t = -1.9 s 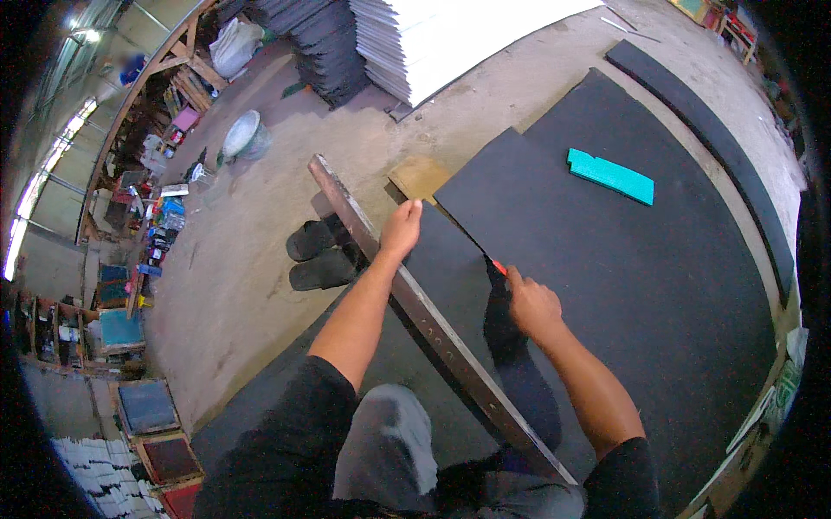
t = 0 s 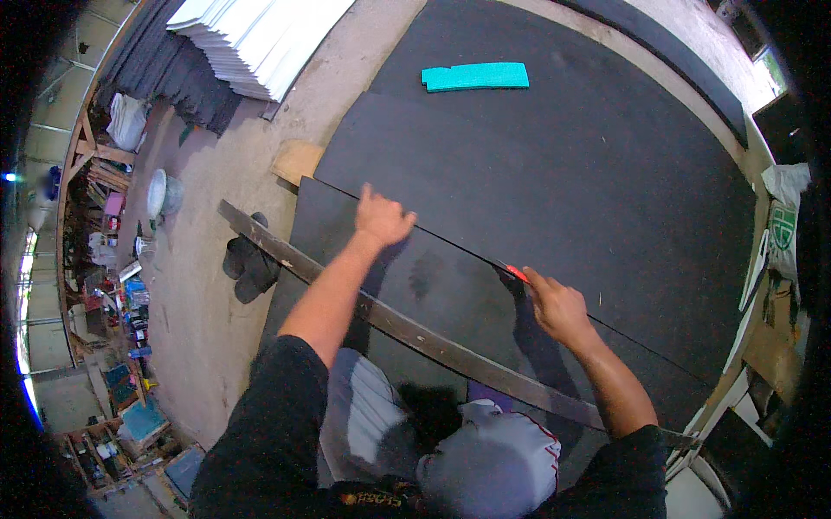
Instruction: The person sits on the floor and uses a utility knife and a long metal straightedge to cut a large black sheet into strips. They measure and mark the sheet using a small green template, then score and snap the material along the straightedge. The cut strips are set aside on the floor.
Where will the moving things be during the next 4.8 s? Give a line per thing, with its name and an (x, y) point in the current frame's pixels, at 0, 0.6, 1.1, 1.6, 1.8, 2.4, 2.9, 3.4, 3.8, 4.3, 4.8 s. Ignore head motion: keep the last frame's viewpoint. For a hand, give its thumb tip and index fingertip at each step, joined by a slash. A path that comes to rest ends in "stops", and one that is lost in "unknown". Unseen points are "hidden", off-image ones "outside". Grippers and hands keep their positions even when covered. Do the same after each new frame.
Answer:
red utility knife: (517, 274) (495, 259) (495, 261) (585, 311) (607, 323) (601, 320) (593, 314) (594, 315) (625, 333) (664, 334) (627, 299)
left hand: (413, 215)/(392, 214) (429, 230)/(419, 231) (426, 230)/(418, 227) (425, 228)/(418, 223) (464, 242)/(441, 239) (524, 305)/(507, 281) (525, 307)/(508, 281) (524, 306)/(508, 282) (522, 309)/(508, 283) (529, 311)/(515, 281) (545, 333)/(539, 299)
right hand: (537, 296)/(531, 270) (516, 277)/(503, 257) (519, 278)/(504, 258) (607, 327)/(596, 309) (625, 338)/(618, 320) (614, 334)/(611, 318) (608, 328)/(603, 312) (612, 331)/(605, 314) (640, 350)/(635, 333) (664, 348)/(670, 337) (634, 315)/(640, 299)

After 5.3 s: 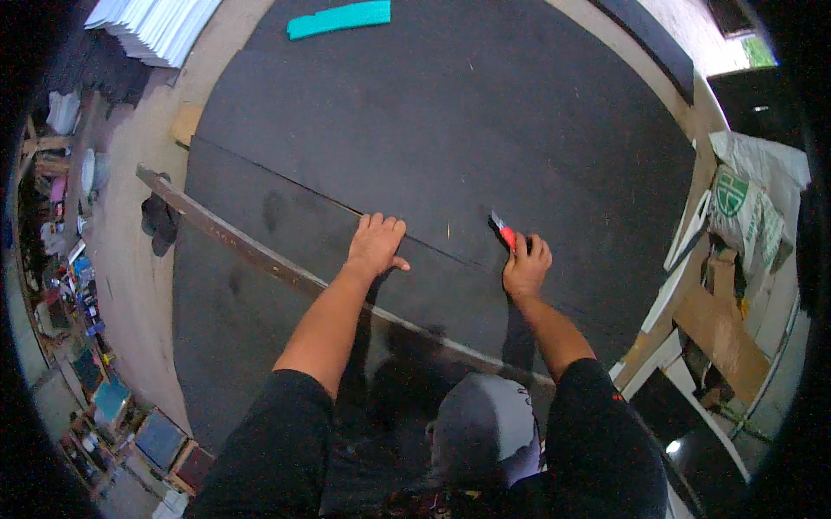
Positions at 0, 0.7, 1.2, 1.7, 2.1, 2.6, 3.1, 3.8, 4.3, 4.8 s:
red utility knife: (506, 234) (494, 205) (478, 264) (472, 263) (538, 292) (543, 292) (520, 286) (543, 296) (584, 308) (546, 299)
left hand: (405, 262)/(397, 229) (422, 267)/(410, 232) (424, 267)/(413, 238) (425, 268)/(412, 240) (425, 264)/(411, 232) (466, 287)/(454, 254) (461, 287)/(460, 259) (459, 286)/(456, 260) (477, 287)/(470, 255) (481, 303)/(493, 271)
right hand: (514, 251)/(519, 234) (505, 224)/(505, 208) (500, 286)/(482, 260) (498, 282)/(476, 261) (560, 309)/(538, 288) (562, 311)/(552, 287) (542, 300)/(528, 281) (556, 308)/(549, 296) (593, 326)/(587, 307) (559, 313)/(552, 295)

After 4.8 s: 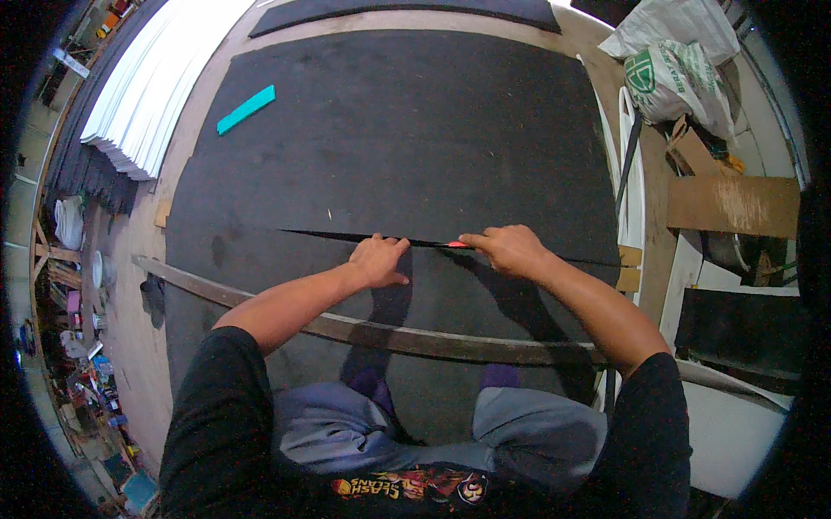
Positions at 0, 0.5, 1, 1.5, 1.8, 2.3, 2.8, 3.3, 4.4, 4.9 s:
red utility knife: (458, 244) (489, 243) (517, 230) (510, 245) (555, 250) (617, 253) (600, 232) (582, 240) (611, 233) (592, 244)
left hand: (403, 280)/(403, 246) (403, 283)/(402, 246) (406, 285)/(397, 250) (406, 284)/(400, 245) (405, 285)/(397, 245) (410, 276)/(396, 244) (456, 290)/(446, 252) stops
right hand: (482, 252)/(464, 238) (502, 256)/(483, 246) (530, 248)/(508, 235) (515, 254)/(498, 248) (556, 263)/(537, 251) (608, 269)/(599, 257) (554, 263)/(536, 249) (545, 264)/(527, 248) (544, 257)/(525, 245) (567, 264)/(548, 255)

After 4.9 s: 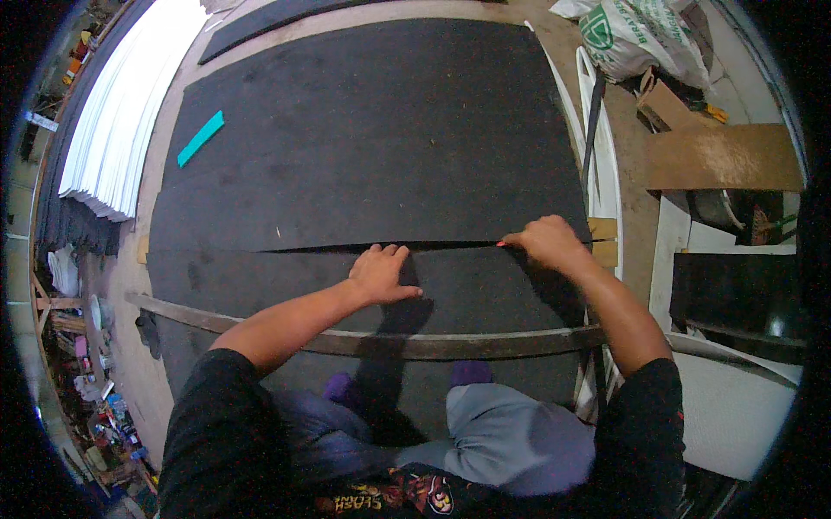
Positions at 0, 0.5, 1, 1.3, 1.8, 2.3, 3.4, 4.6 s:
red utility knife: (503, 244) (583, 237) (606, 237) (634, 238) (395, 255) (339, 291) (339, 291) hidden
long black foam strip: (321, 209) (321, 209) (321, 209) (321, 209) (331, 209) (350, 195) (365, 136) (182, 393)
left hand: (418, 293)/(403, 254) (414, 294)/(399, 253) (416, 292)/(402, 253) (413, 290)/(400, 250) (342, 281)/(344, 248) (331, 229)/(325, 216) (265, 147)/(259, 135) unknown
right hand: (531, 249)/(509, 242) (584, 248)/(574, 242) (631, 248)/(616, 240) (640, 256)/(636, 241) (454, 279)/(453, 260) (443, 239)/(439, 215) (534, 114)/(530, 100) unknown

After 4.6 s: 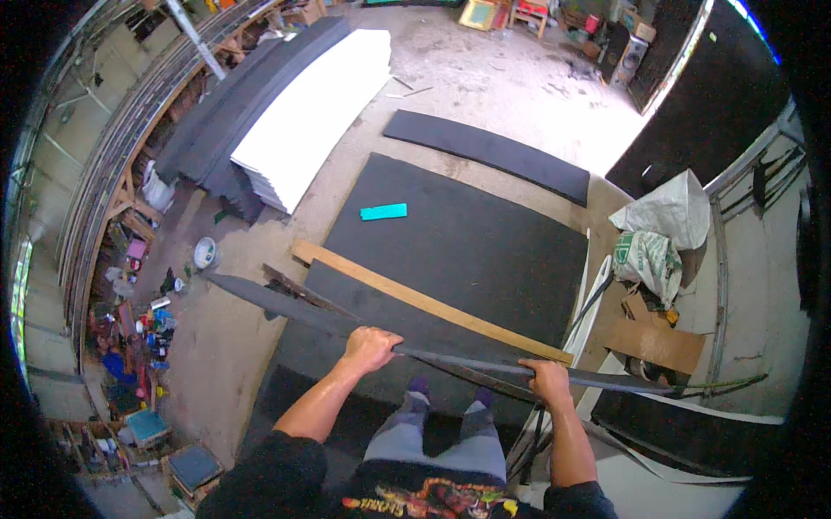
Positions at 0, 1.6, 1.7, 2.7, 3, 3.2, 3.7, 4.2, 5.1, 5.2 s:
long black foam strip: (448, 359) (501, 130) (501, 128) (477, 142) (489, 147) (497, 148) (495, 149) (486, 147) (513, 150) (553, 175)
left hand: (397, 353)/(400, 339) (441, 140)/(450, 132) (440, 137)/(449, 129) (447, 150)/(458, 141) (441, 162)/(453, 149) (439, 162)/(451, 149) (439, 162)/(451, 149) (451, 163)/(455, 148) (491, 159)/(497, 152) (509, 166)/(518, 162)
right hand: (536, 383)/(524, 362) (575, 167)/(559, 152) (573, 162)/(558, 148) (518, 171)/(514, 157) (511, 173)/(507, 163) (509, 174)/(508, 161) (509, 177)/(507, 163) (499, 174)/(506, 161) (513, 159)/(519, 150) (519, 164)/(525, 155)

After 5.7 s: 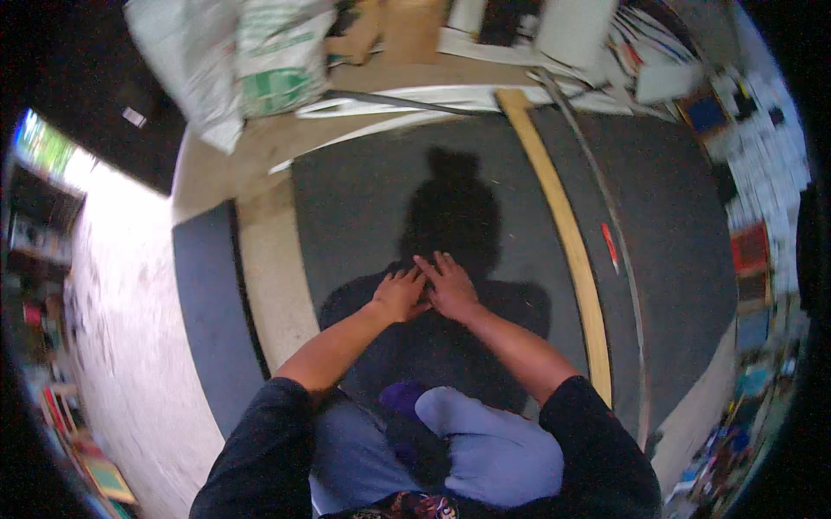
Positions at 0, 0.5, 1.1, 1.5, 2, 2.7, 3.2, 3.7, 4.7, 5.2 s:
long wooden plank: (571, 240) (571, 240) (571, 240) (590, 325) (583, 299) (592, 330) (587, 325) (580, 299) (593, 316) (593, 316)
large black foam sheet: (675, 247) (675, 247) (675, 247) (675, 247) (675, 247) (675, 247) (675, 247) (675, 247) (688, 272) (689, 271)
left hand: (428, 308)/(425, 273) (510, 300)/(519, 273) (504, 278)/(504, 257) (546, 225)/(534, 230) (551, 236)/(538, 228) (547, 217)/(536, 221) (536, 223)/(529, 218) (553, 248)/(538, 235) (563, 237)/(584, 220) (576, 229)/(589, 222)
right hand: (426, 292)/(419, 259) (581, 330)/(606, 321) (593, 347)/(611, 350) (584, 403)/(590, 426) (583, 410)/(588, 429) (593, 395)/(600, 417) (590, 395)/(599, 410) (591, 408)/(602, 421) (607, 389)/(623, 381) (621, 393)/(632, 378)

